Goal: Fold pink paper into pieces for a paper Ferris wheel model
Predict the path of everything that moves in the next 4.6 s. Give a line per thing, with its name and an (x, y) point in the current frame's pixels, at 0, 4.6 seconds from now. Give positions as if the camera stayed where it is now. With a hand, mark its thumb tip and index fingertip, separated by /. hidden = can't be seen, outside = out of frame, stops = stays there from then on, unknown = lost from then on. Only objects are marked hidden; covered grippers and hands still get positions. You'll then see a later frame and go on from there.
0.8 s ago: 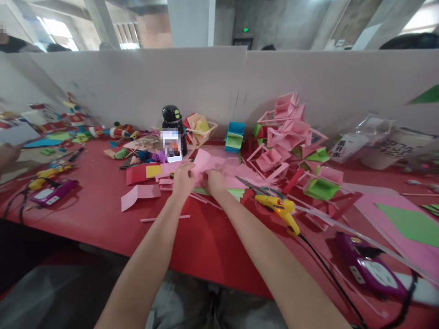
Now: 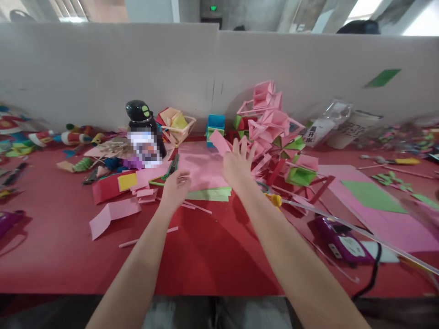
large pink paper sheet: (202, 171) (199, 228)
small folded pink paper piece: (220, 143) (230, 183)
right hand: (224, 164)/(219, 158) (194, 230)/(210, 182)

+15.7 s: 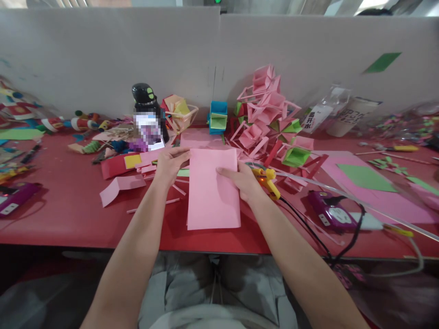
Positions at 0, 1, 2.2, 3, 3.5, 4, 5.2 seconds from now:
large pink paper sheet: (213, 188) (214, 188) (211, 192) (226, 188) (224, 180) stops
right hand: (216, 170)/(220, 163) (217, 168)/(220, 162) (240, 150)/(237, 164) (260, 142)/(254, 151) (268, 142)/(263, 139) stops

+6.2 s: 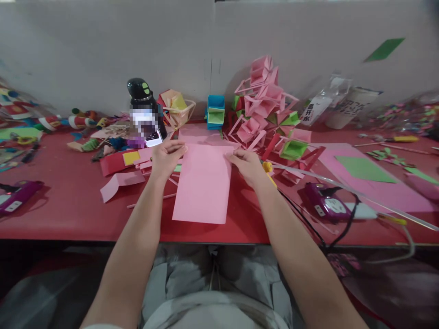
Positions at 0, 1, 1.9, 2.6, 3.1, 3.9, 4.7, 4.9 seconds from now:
large pink paper sheet: (204, 183) (194, 175) (193, 176) (199, 179) (208, 174) (209, 176) (208, 172) (208, 172)
left hand: (187, 148)/(185, 144) (177, 145)/(174, 140) (180, 146)/(176, 141) (185, 147)/(182, 142) (187, 146)/(183, 142) (188, 148)/(185, 144) (185, 146)/(181, 142) (185, 146)/(182, 143)
right hand: (225, 153)/(230, 162) (218, 161)/(230, 176) (266, 175)/(270, 171) (265, 184)/(273, 187) (227, 147)/(232, 159) (224, 155)/(234, 168) stops

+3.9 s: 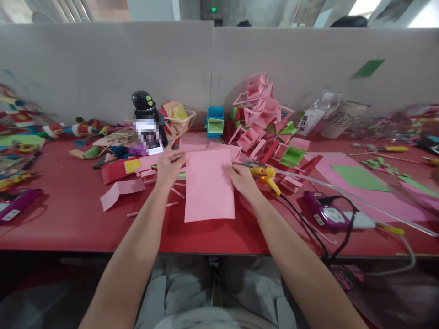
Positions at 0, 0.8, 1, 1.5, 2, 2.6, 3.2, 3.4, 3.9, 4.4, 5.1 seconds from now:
large pink paper sheet: (209, 185) (208, 181) (208, 180) (206, 180) (206, 178) (205, 176) (203, 175) (203, 174) (201, 173) (199, 170) (216, 174)
left hand: (189, 157)/(186, 153) (186, 155)/(182, 151) (186, 155)/(182, 151) (184, 155)/(181, 151) (183, 154)/(180, 150) (180, 153)/(176, 150) (178, 153)/(174, 149) (177, 153)/(174, 149) (175, 152)/(172, 149) (173, 152)/(170, 149) (186, 165)/(186, 159)
right hand: (224, 164)/(234, 177) (225, 165)/(232, 177) (226, 164)/(233, 176) (225, 165)/(232, 177) (224, 166)/(232, 179) (222, 167)/(228, 180) (221, 171)/(230, 181) (221, 170)/(230, 181) (220, 171)/(230, 182) (224, 173)/(235, 185) (250, 183)/(248, 187)

